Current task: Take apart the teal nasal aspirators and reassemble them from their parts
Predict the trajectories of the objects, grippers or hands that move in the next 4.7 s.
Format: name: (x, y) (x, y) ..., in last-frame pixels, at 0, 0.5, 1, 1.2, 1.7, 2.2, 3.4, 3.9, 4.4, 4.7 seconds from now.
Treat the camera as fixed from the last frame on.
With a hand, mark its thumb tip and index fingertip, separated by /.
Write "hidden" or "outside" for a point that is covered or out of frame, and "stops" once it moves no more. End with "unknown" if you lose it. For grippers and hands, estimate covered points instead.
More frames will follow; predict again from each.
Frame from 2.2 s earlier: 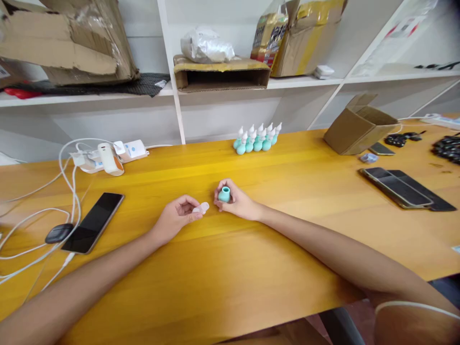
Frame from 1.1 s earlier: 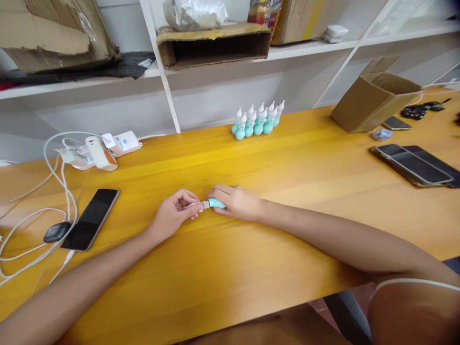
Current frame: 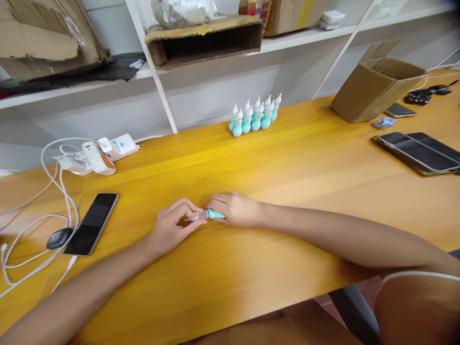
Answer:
teal aspirator bulb: (216, 215) (216, 216) (219, 194) (253, 131) (286, 115) (277, 121) stops
white aspirator tip: (194, 218) (194, 218) (201, 198) (247, 110) (298, 100) (282, 108) stops
clear aspirator collar: (204, 215) (204, 216) (209, 197) (248, 121) (291, 107) (280, 115) (278, 111) stops
left hand: (204, 221)/(193, 222) (205, 222)/(195, 224) (177, 207)/(189, 196) (178, 199)/(190, 199) (186, 205)/(197, 208) (189, 208)/(200, 211) (201, 221)/(205, 226) stops
right hand: (207, 217)/(210, 210) (207, 218)/(210, 211) (208, 196)/(209, 187) (238, 134)/(240, 130) (276, 115)/(284, 115) (274, 124)/(277, 119) (287, 125)/(288, 123) (282, 128)/(283, 124) (276, 121)/(285, 95) (279, 121)/(280, 97)

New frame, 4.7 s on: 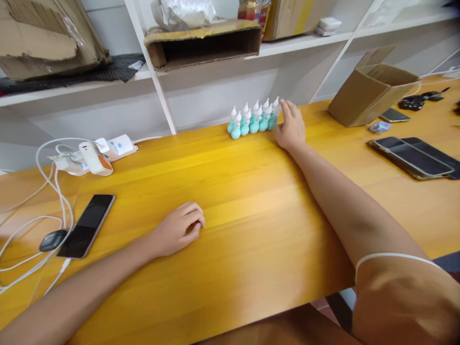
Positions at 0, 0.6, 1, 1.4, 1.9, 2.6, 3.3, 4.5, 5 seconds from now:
teal aspirator bulb: (272, 123) (278, 119) (219, 148) (184, 207) (194, 228) (193, 229) (198, 238) (182, 217) (181, 220)
white aspirator tip: (279, 108) (289, 103) (223, 125) (186, 194) (195, 207) (207, 226) (211, 219) (201, 219) (203, 223)
clear aspirator collar: (276, 114) (284, 109) (221, 133) (185, 200) (192, 212) (201, 228) (205, 237) (190, 211) (190, 213)
left hand: (199, 223)/(203, 228) (198, 223)/(202, 228) (190, 212)/(193, 206) (190, 204)/(188, 207) (206, 228)/(193, 228) (204, 233)/(195, 228) (198, 237)/(199, 239) (202, 224)/(193, 220) (195, 226)/(195, 225)
right hand: (277, 124)/(278, 100) (288, 110)/(287, 90) (233, 117)/(220, 122) (190, 193)/(189, 194) (197, 230)/(207, 225) (199, 225)/(204, 227) (200, 215)/(211, 224) (192, 207)/(198, 221) (192, 210)/(201, 224)

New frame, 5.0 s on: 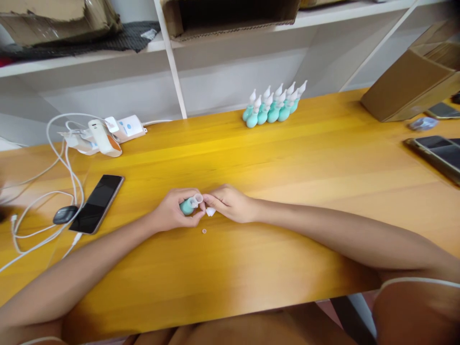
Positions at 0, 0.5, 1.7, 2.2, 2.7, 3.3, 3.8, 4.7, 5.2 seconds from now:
teal aspirator bulb: (187, 206) (190, 219) (191, 197) (201, 209) (194, 192) stops
white aspirator tip: (211, 211) hidden hidden (212, 194) stops
clear aspirator collar: (197, 200) (203, 222) (207, 196) (224, 198) (227, 189) stops
teal aspirator bulb: (252, 121) (252, 121) (252, 121) (252, 121) (252, 121) (252, 121) (252, 121) (252, 121) (214, 157)
white aspirator tip: (257, 102) (257, 102) (257, 102) (257, 102) (257, 102) (257, 102) (257, 102) (243, 115) (229, 127)
clear aspirator collar: (255, 110) (255, 110) (255, 110) (255, 110) (255, 110) (255, 110) (255, 110) (239, 125) (223, 138)
left hand: (202, 213)/(202, 212) (201, 230)/(201, 228) (202, 204)/(205, 188) (207, 215)/(205, 201) (196, 194)/(192, 187) (193, 196)/(196, 187) (194, 197)/(197, 186) (198, 196)/(200, 186) (185, 201)/(176, 186)
right hand: (201, 197)/(208, 212) (203, 197)/(213, 196) (209, 192)/(220, 188) (227, 190)/(229, 203) (221, 207)/(233, 191) (222, 201)/(239, 192) (220, 201)/(235, 190) (255, 114)/(251, 102) (243, 142)/(223, 124)

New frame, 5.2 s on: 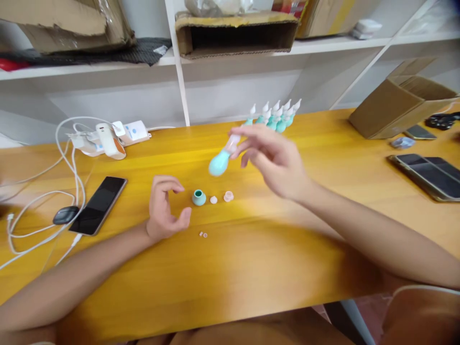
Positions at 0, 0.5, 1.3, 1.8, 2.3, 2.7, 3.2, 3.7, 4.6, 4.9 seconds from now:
teal aspirator bulb: (219, 164) (202, 221) (209, 233) (210, 232) (203, 231) (198, 229) (194, 228) (206, 234) (202, 216) (199, 215)
white aspirator tip: (236, 138) (226, 212) (225, 229) (246, 212) (234, 216) (223, 222) (226, 232) (213, 180) hidden hidden
clear aspirator collar: (230, 148) (215, 215) (216, 231) (218, 232) (219, 230) (213, 229) (210, 230) (215, 235) (221, 204) hidden
left hand: (190, 205)/(182, 190) (212, 220)/(217, 212) (216, 233)/(220, 227) (214, 233)/(224, 228) (212, 232)/(215, 230) (222, 241)/(215, 228) (215, 235)/(215, 233) (213, 234)/(209, 236) (208, 220)/(206, 198) (208, 223)/(197, 202)
right hand: (247, 152)/(230, 135) (241, 225)/(228, 210) (228, 238)/(231, 231) (251, 210)/(250, 219) (238, 213)/(240, 221) (226, 220)/(228, 231) (231, 230)/(230, 240) (214, 178)/(231, 183) (197, 187)/(227, 199) (195, 182)/(220, 213)

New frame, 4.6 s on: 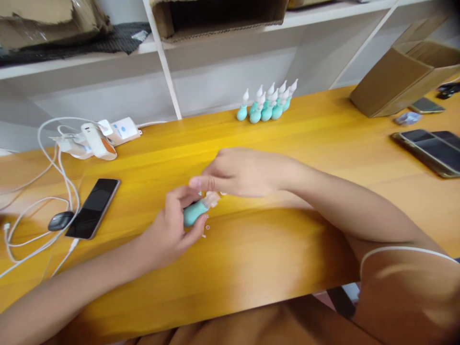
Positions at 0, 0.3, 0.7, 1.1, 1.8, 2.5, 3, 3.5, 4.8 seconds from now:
teal aspirator bulb: (194, 213) (187, 213) (167, 172) (186, 177) (189, 180) stops
clear aspirator collar: (211, 199) hidden hidden hidden (221, 177) stops
teal aspirator bulb with clear collar: (255, 116) (255, 116) (255, 116) (255, 116) (255, 116) (253, 116) (257, 134) (261, 139) (196, 215)
white aspirator tip: (262, 99) (262, 99) (262, 99) (262, 99) (262, 99) (258, 132) (256, 147) (253, 150) (212, 211)
left hand: (201, 217)/(197, 195) (196, 221)/(183, 200) (173, 172)/(168, 163) (187, 178)/(183, 170) (189, 182)/(188, 174) (180, 175)/(186, 173) (178, 173)/(185, 172) (175, 173)/(181, 172) (210, 220)/(202, 211)
right hand: (185, 184)/(219, 193) (175, 179)/(210, 209) (203, 166)/(231, 171) (208, 177)/(225, 172) (207, 170)/(226, 170) (264, 97)/(254, 99) (256, 123)/(250, 129) (259, 138)/(261, 134) (212, 217)/(217, 216)

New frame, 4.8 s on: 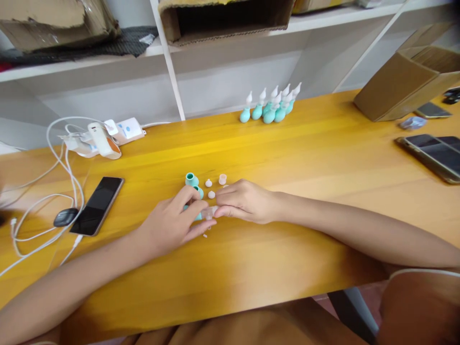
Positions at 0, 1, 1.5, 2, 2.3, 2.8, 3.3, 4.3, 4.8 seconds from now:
teal aspirator bulb with clear collar: (199, 215) (200, 219) (200, 219) (200, 223) (201, 222) (201, 223) (199, 229) (208, 225) (207, 222)
white aspirator tip: (216, 211) (218, 217) (217, 216) (218, 219) (217, 218) (217, 219) (219, 224) (224, 220) (224, 217)
left hand: (212, 220)/(204, 211) (209, 224)/(207, 217) (208, 225)/(207, 218) (207, 225)/(208, 221) (209, 225)/(207, 220) (208, 225)/(206, 222) (205, 232)/(208, 231) (210, 229)/(202, 224) (202, 224)/(198, 224)
right hand: (215, 217)/(220, 217) (217, 226)/(228, 216) (217, 226)/(228, 216) (218, 227)/(228, 219) (218, 226)/(227, 219) (218, 226)/(230, 219) (222, 230)/(232, 230) (220, 221)/(235, 220) (220, 219)/(234, 218)

